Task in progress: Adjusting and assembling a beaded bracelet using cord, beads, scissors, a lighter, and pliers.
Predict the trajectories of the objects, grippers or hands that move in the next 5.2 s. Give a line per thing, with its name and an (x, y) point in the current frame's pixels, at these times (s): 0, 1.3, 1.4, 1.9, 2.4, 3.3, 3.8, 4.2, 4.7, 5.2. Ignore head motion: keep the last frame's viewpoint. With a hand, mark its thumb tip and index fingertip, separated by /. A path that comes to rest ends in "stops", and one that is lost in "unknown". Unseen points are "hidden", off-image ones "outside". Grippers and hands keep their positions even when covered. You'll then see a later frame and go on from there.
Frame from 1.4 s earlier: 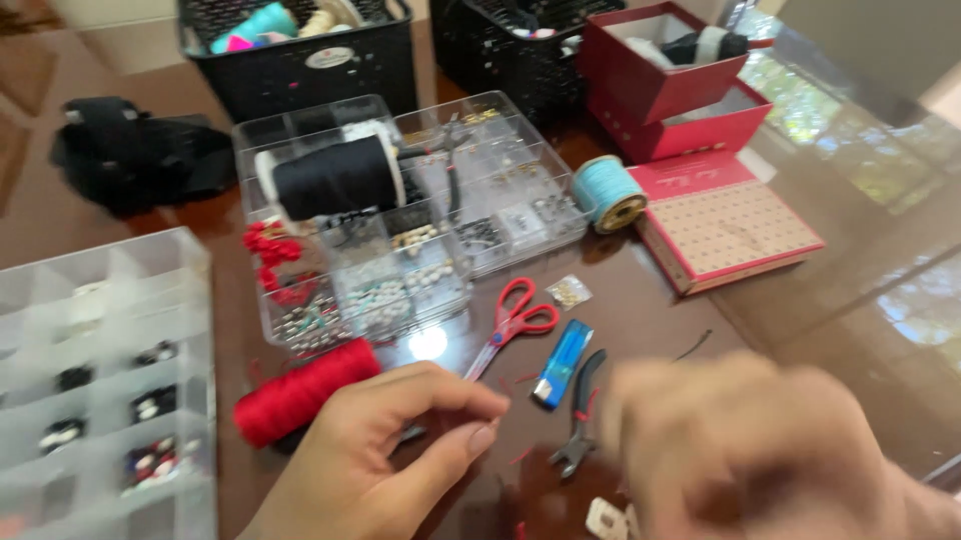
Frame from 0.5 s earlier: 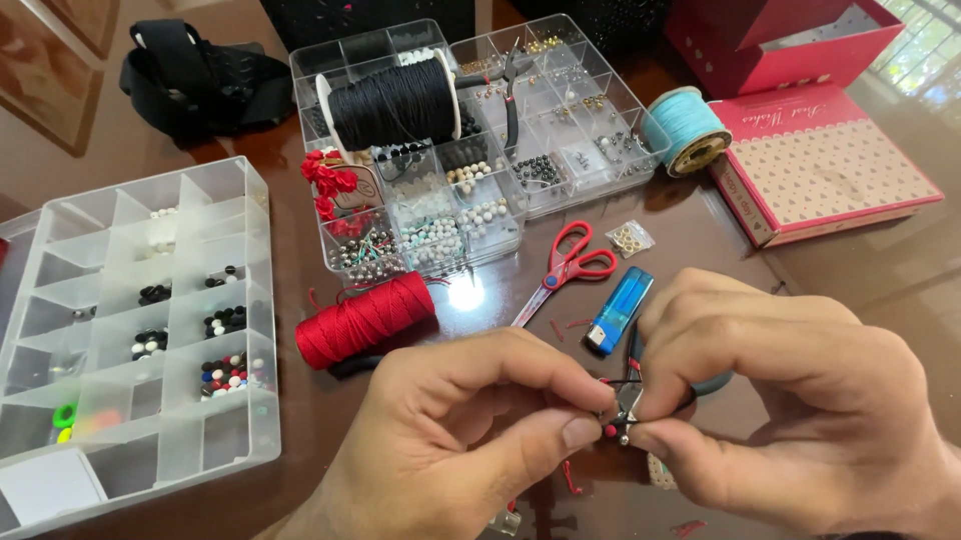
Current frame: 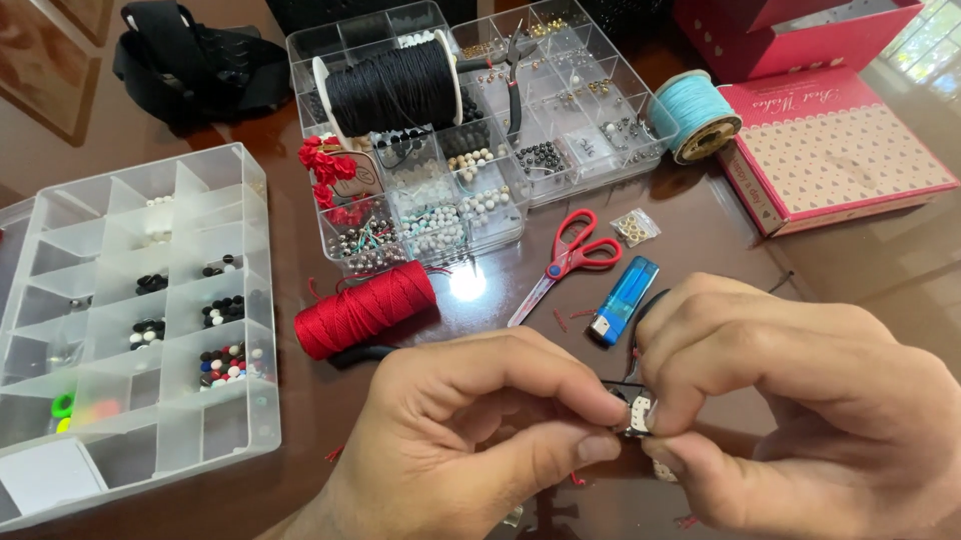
beaded bracelet on black cord with two charms: (637, 418) (626, 411) (625, 411) (628, 431) (624, 421) (626, 426) (628, 437) (631, 439) (616, 435) (598, 430)
black-handled needle-nose pliers: (508, 64) (508, 64) (508, 64) (508, 64) (508, 64) (508, 64) (508, 64) (508, 64) (526, 46) (665, 196)
left hand: (609, 451)/(611, 412) (604, 456)/(624, 434) (615, 465)/(625, 443) (576, 398)/(584, 369) (554, 378)/(551, 352) (549, 382)/(544, 363) (552, 390)/(547, 369) (546, 385)/(541, 367) (544, 379)/(541, 365) (533, 373)/(537, 355)
right hand: (659, 455)/(663, 430) (645, 449)/(645, 442) (648, 451)/(645, 445) (604, 429)/(590, 373) (694, 333)/(670, 298) (594, 259)/(582, 247) (696, 261)/(690, 245) (610, 61)/(549, 28) (553, 57)/(516, 37) (692, 225)/(691, 179)

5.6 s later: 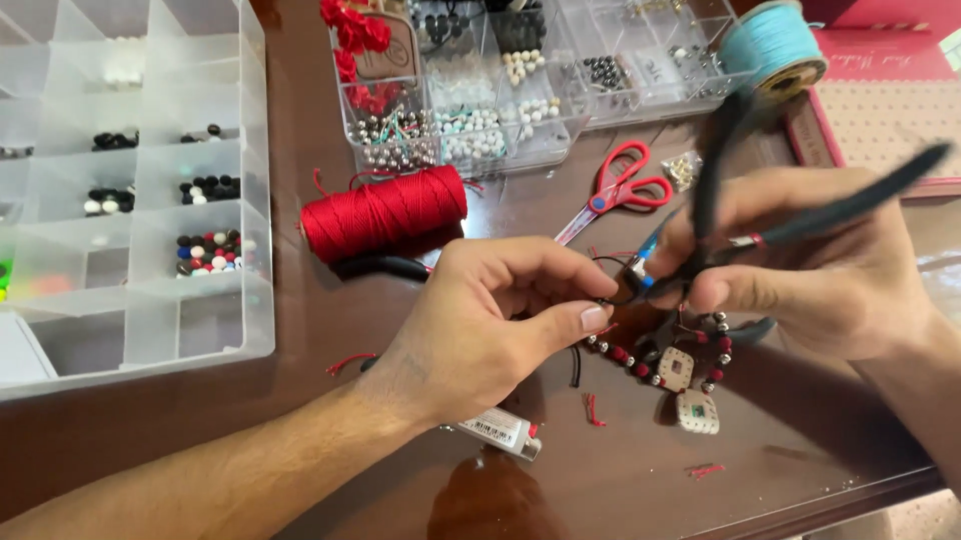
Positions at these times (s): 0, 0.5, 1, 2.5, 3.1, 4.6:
black-handled needle-nose pliers: (728, 245) (711, 256) (716, 262) (724, 288) (719, 310) (748, 169)
left hand: (607, 313)/(610, 294) (604, 315)/(605, 294) (605, 313)/(604, 296) (605, 316)/(604, 301) (602, 324)/(605, 306) (588, 306)/(611, 295)
right hand: (698, 304)/(687, 247) (664, 297)/(679, 264) (659, 312)/(677, 272) (661, 323)/(684, 286) (655, 336)/(656, 307) (739, 202)/(717, 157)

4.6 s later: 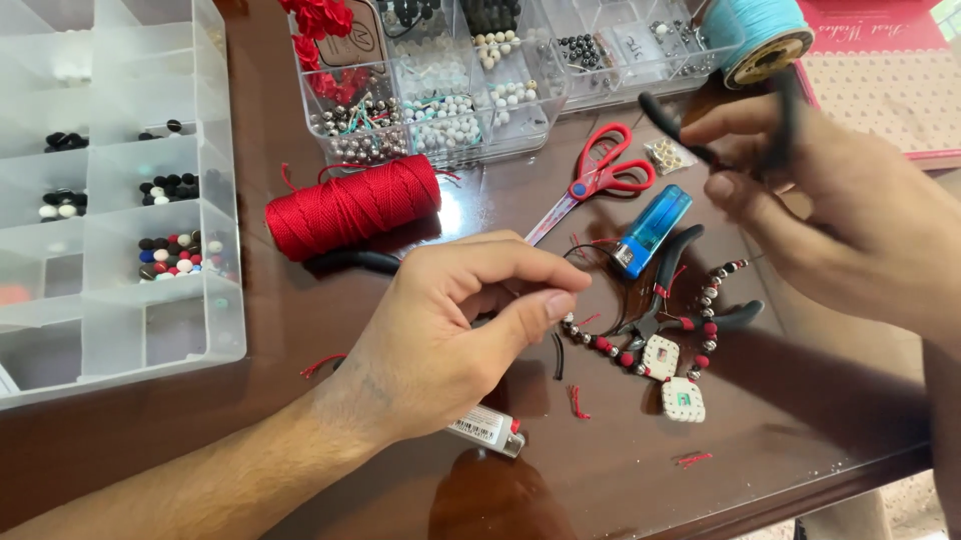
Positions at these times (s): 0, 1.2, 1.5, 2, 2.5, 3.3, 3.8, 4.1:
beaded bracelet on black cord with two charms: (649, 364) (670, 375) (681, 380) (676, 384) (683, 388) (675, 390) (671, 393) (664, 395)
black-handled needle-nose pliers: (728, 153) (706, 215) stops
red-handled scissors: (587, 183) (587, 183) (587, 183) (587, 183) (587, 183) (587, 183) (586, 182) (686, 129)
left hand: (565, 302)/(589, 289) (493, 295)/(554, 280) (558, 299)/(566, 276) (605, 282)/(602, 263) (613, 299)/(619, 309) (587, 287)/(596, 287) (564, 264)/(576, 267) (551, 253)/(568, 246)
right hand: (722, 187)/(699, 141) (641, 322)/(653, 309) (641, 325)/(646, 323) (662, 241)/(645, 231) (661, 294)/(646, 272) (736, 137)/(714, 120) (623, 179)/(610, 163) (733, 153)/(725, 117)

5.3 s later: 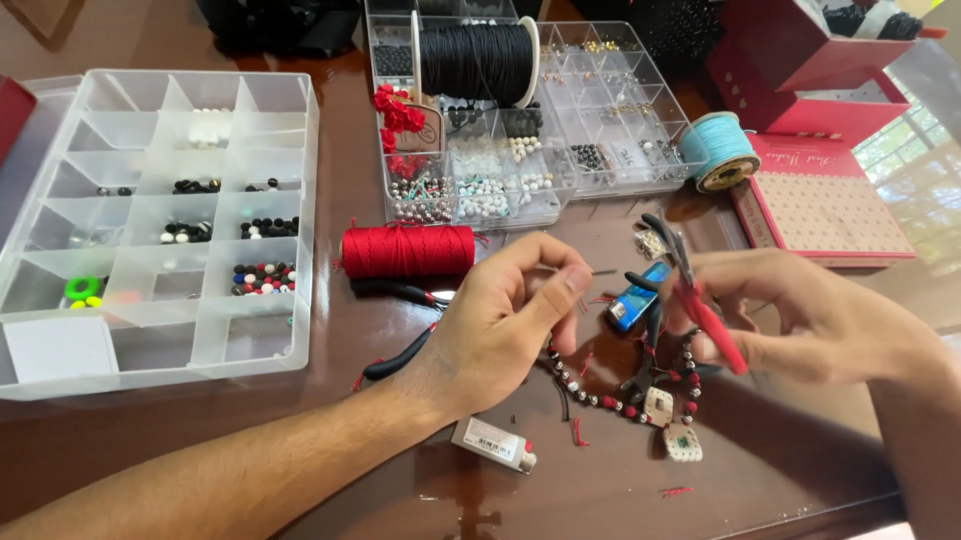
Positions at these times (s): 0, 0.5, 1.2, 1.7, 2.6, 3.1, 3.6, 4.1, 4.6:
beaded bracelet on black cord with two charms: (649, 413) (645, 410) (645, 408) (640, 410) (640, 410) (634, 412) (632, 414) (628, 409) (639, 410)
red-handled scissors: (695, 305) (637, 332) (631, 329) (629, 333) (622, 336) (623, 337) (627, 336) (655, 333) (681, 332)
left hand: (584, 277)/(586, 294) (569, 260)/(578, 288) (578, 267)/(579, 295) (582, 276)/(586, 299) (588, 285)/(582, 310) (589, 292)/(572, 319) (592, 289)/(570, 317) (610, 293)/(594, 315) (610, 279)/(606, 307)
right hand: (697, 351)/(681, 346) (638, 378)/(670, 384) (636, 363)/(662, 391) (629, 378)/(661, 396) (629, 375)/(664, 401) (626, 379)/(665, 410) (630, 378)/(667, 406) (660, 379)/(655, 392) (670, 381)/(668, 367)

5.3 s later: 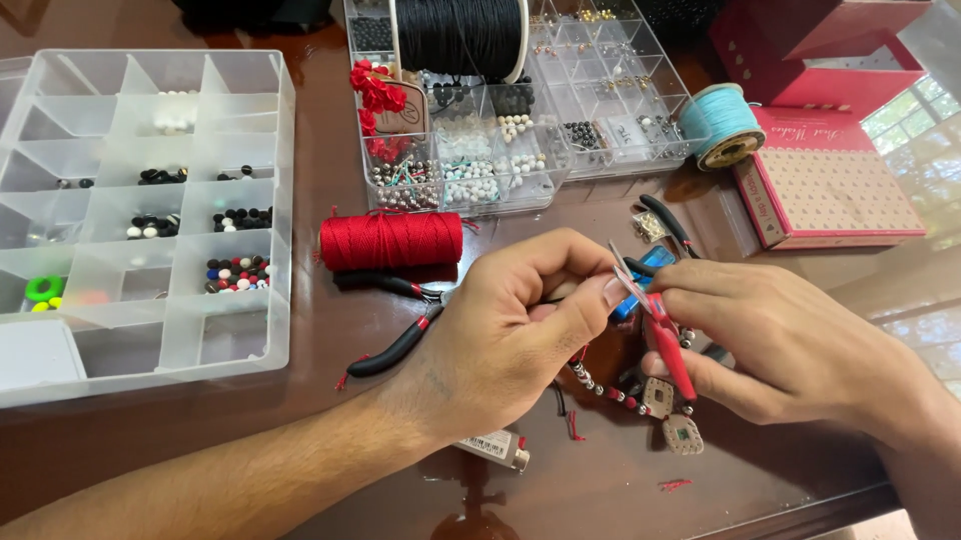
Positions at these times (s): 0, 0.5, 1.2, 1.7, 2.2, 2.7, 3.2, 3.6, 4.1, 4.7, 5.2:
beaded bracelet on black cord with two charms: (647, 405) (648, 407) (647, 409) (648, 409) (613, 393) (605, 392) (600, 390) (630, 405) (646, 408) stops
red-handled scissors: (655, 312) (651, 320) (662, 352) (661, 353) (648, 365) (635, 359) (636, 359) (628, 348) (801, 161) (726, 191) (697, 206)
left hand: (619, 286)/(621, 310) (619, 293)/(612, 319) (635, 319)/(644, 300) (640, 324)/(654, 296) (628, 328)/(639, 321) (608, 322)/(633, 327) (619, 317)/(629, 333) (580, 318)/(628, 328) (600, 288)/(619, 292) (582, 294)/(580, 330) (575, 289)/(604, 265)
right hand: (653, 358)/(660, 351) (649, 376)/(651, 366) (684, 413)/(698, 424) (684, 413)/(698, 430) (672, 419)/(690, 438) (651, 410)/(683, 429) (643, 409)/(682, 426) (639, 397)/(687, 413) (757, 211)/(736, 197) (738, 203)/(728, 198) (729, 235)/(731, 228)

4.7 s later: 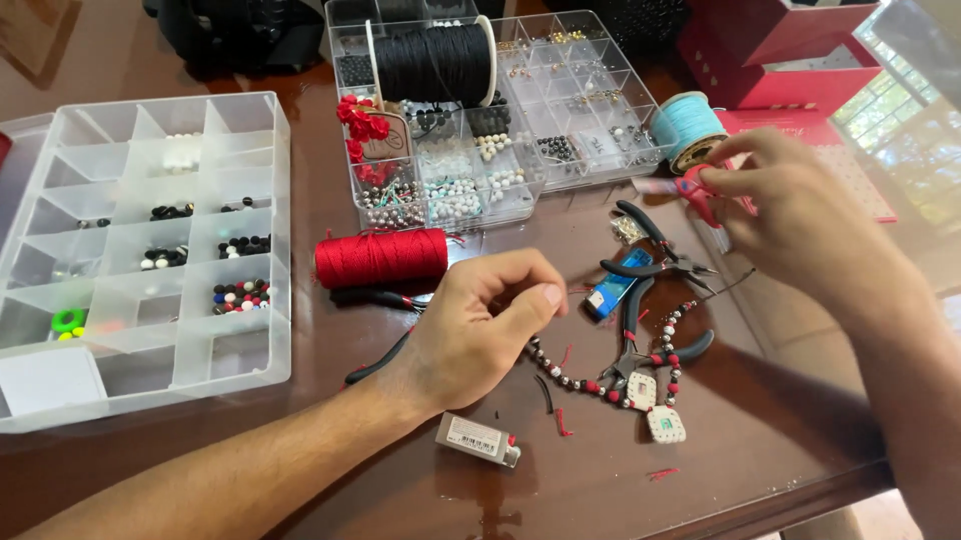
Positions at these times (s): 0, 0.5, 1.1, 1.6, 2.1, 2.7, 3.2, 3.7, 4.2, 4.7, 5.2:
red-handled scissors: (694, 191) (672, 207) (685, 209) stops
blue lighter: (617, 283) (617, 283) (617, 283) (599, 299) (613, 296) (605, 279) (738, 186) (699, 286) (567, 306) (533, 327) (531, 329)
white lighter with red button: (478, 440) (478, 440) (478, 440) (478, 440) (478, 440) (478, 440) (478, 440) (510, 430) (489, 312) (492, 318) (494, 325)
left hand: (555, 293)/(556, 326) (552, 290)/(578, 266) (562, 288)/(568, 279) (564, 287)/(569, 284) (552, 289)/(568, 286) (559, 289)/(574, 277) (605, 383)/(570, 293) (515, 432)/(510, 426) (519, 311)/(475, 360) (498, 292)/(461, 356) (485, 306)/(468, 360)
right hand: (707, 201)/(698, 197) (704, 232)/(706, 226) (617, 309)/(589, 290) (599, 292)/(582, 280) (606, 306)/(583, 283) (616, 284)/(589, 261) (777, 146)/(731, 149) (676, 242)/(656, 328) (545, 259)/(592, 318) (531, 276)/(578, 333) (530, 272)/(576, 338)

